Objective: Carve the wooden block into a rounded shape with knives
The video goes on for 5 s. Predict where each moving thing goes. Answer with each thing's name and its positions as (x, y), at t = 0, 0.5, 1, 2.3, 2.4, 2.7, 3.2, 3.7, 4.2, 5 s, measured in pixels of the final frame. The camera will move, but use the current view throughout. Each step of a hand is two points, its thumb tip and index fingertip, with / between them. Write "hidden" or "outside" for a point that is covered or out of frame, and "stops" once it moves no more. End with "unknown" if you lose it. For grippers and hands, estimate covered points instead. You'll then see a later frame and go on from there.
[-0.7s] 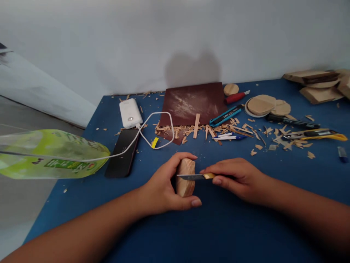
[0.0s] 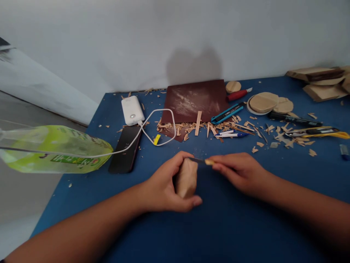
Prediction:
round wooden block: (186, 178) (186, 170) (189, 174) (188, 173) (186, 169) (185, 167) (183, 163) (190, 167) (185, 161) (178, 159)
carving knife with wooden handle: (206, 162) (210, 155) (200, 176) (201, 172) (201, 167) (209, 148) (205, 168) (198, 176) (200, 162) (211, 140)
left hand: (203, 213)/(198, 172) (200, 194)/(193, 155) (203, 199)/(196, 161) (200, 202)/(195, 169) (199, 203)/(194, 169) (196, 196)/(194, 163) (195, 186)/(193, 156) (205, 194)/(197, 159) (197, 184)/(193, 158) (186, 180)/(189, 155)
right hand: (214, 170)/(204, 166) (216, 167)/(207, 163) (214, 181)/(208, 181) (214, 175)/(221, 178) (215, 167)/(223, 173) (218, 158)/(226, 167) (215, 175)/(223, 178) (208, 181)/(217, 179) (211, 168)/(221, 167) (218, 149)/(224, 157)

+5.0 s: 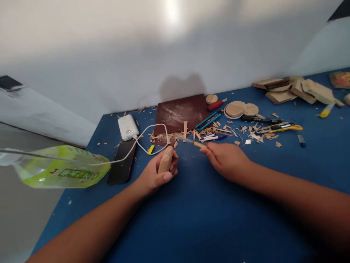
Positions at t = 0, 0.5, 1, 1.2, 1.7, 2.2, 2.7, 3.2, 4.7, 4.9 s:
round wooden block: (166, 160) (170, 160) (175, 160) (178, 162) (181, 165) stops
carving knife with wooden handle: (195, 143) (205, 160) (203, 158) (197, 163) (190, 171) (191, 175) (191, 175) (189, 172) stops
left hand: (170, 174)/(176, 157) (175, 176)/(178, 157) (185, 175)/(182, 157) (190, 176)/(184, 158) (193, 185)/(188, 162) (194, 186)/(188, 161) (194, 186)/(189, 161) (192, 182)/(186, 161) (189, 184)/(186, 162) (190, 187)/(188, 164)
right hand: (200, 150)/(208, 157) (204, 164)/(194, 166) (211, 159)/(196, 161) (209, 161)/(205, 168) (208, 162)/(204, 166) (199, 166)/(197, 165) (195, 165)/(202, 169) (192, 177)/(200, 171) (191, 173)/(202, 170) (191, 174)/(202, 170)

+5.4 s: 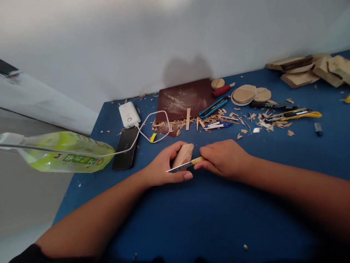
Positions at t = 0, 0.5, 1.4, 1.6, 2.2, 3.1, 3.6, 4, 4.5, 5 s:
round wooden block: (183, 156) (180, 149) (182, 156) (183, 158) (180, 151) (182, 154) (181, 153) (179, 154) (182, 156) (177, 158)
carving knife with wooden handle: (192, 162) (195, 149) (191, 162) (191, 165) (192, 157) (191, 159) (193, 156) (196, 149) (191, 161) (205, 126)
left hand: (193, 179)/(192, 155) (192, 175)/(187, 152) (194, 179)/(190, 154) (194, 180)/(189, 153) (191, 173)/(185, 147) (196, 174)/(187, 148) (193, 176)/(188, 149) (191, 175)/(186, 148) (193, 180)/(190, 152) (185, 178)/(185, 150)
right hand: (193, 166)/(205, 160) (200, 147)/(212, 146) (193, 166)/(204, 162) (193, 166)/(205, 160) (193, 160)/(205, 159) (193, 163)/(205, 159) (196, 156)/(208, 152) (196, 153)/(207, 154) (193, 166)/(203, 161) (203, 137)/(214, 141)

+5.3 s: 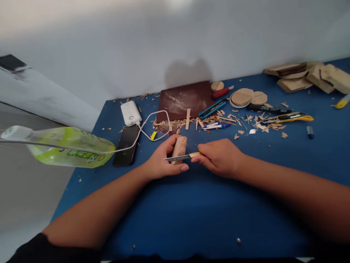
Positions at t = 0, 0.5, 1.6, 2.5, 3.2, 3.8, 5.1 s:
round wooden block: (179, 150) (180, 154) (181, 153) (178, 141) stops
carving knife with wooden handle: (190, 156) (190, 159) (189, 157) hidden (208, 136) (209, 137) (206, 138)
left hand: (188, 171)/(185, 146) (192, 172)/(186, 146) (192, 172)/(185, 145) (177, 137)/(181, 135) (180, 143)/(176, 136) (180, 146)/(175, 136) (178, 142)/(175, 134)
right hand: (191, 159)/(202, 158) (191, 160)/(202, 156) (190, 162)/(200, 158) (204, 134)/(204, 146) (201, 144)/(193, 144) (199, 145)/(191, 136) (199, 147)/(190, 136)

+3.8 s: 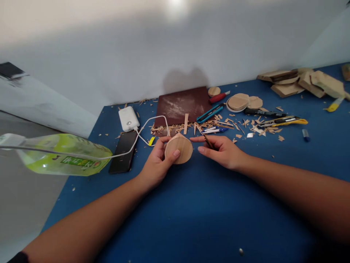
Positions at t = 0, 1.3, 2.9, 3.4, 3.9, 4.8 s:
round wooden block: (179, 149) (177, 147) (178, 143) (176, 160) (181, 163) (174, 169)
carving knife with wooden handle: (207, 141) (205, 143) (208, 142) (199, 147) (192, 164) (198, 140)
left hand: (178, 151)/(174, 141) (177, 148)/(173, 139) (174, 145)/(175, 136) (187, 177)/(184, 152) (191, 185)/(189, 153) (186, 190)/(184, 159)
right hand: (198, 150)/(189, 141) (198, 151)/(189, 141) (199, 150)/(190, 141) (197, 156)/(192, 155) (195, 169)/(204, 170) (199, 148)/(207, 153)

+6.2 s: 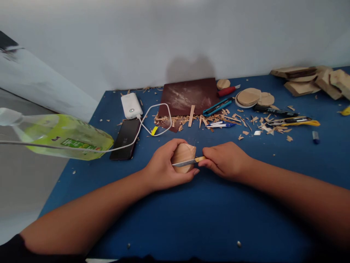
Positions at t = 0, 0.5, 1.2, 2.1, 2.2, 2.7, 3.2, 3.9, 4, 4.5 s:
round wooden block: (184, 158) (183, 156) (180, 150) (184, 155) stops
carving knife with wooden handle: (196, 160) (196, 155) (200, 150) (197, 157) (197, 158) (197, 153) (202, 137) (198, 155) (198, 155) (198, 150)
left hand: (197, 171)/(189, 147) (197, 169)/(188, 145) (195, 164)/(185, 139) (195, 167)/(188, 143) (195, 167)/(188, 143) (196, 167)/(188, 143) (196, 168)/(185, 143) (196, 167)/(188, 143) (196, 168)/(188, 143) (197, 172)/(189, 145)
right hand: (197, 163)/(207, 161) (198, 159)/(208, 156) (202, 154)/(211, 156) (200, 160)/(208, 159) (200, 161)/(208, 159) (200, 155)/(210, 153) (206, 139)/(214, 142) (201, 157)/(210, 158) (201, 157)/(210, 158) (204, 144)/(214, 147)

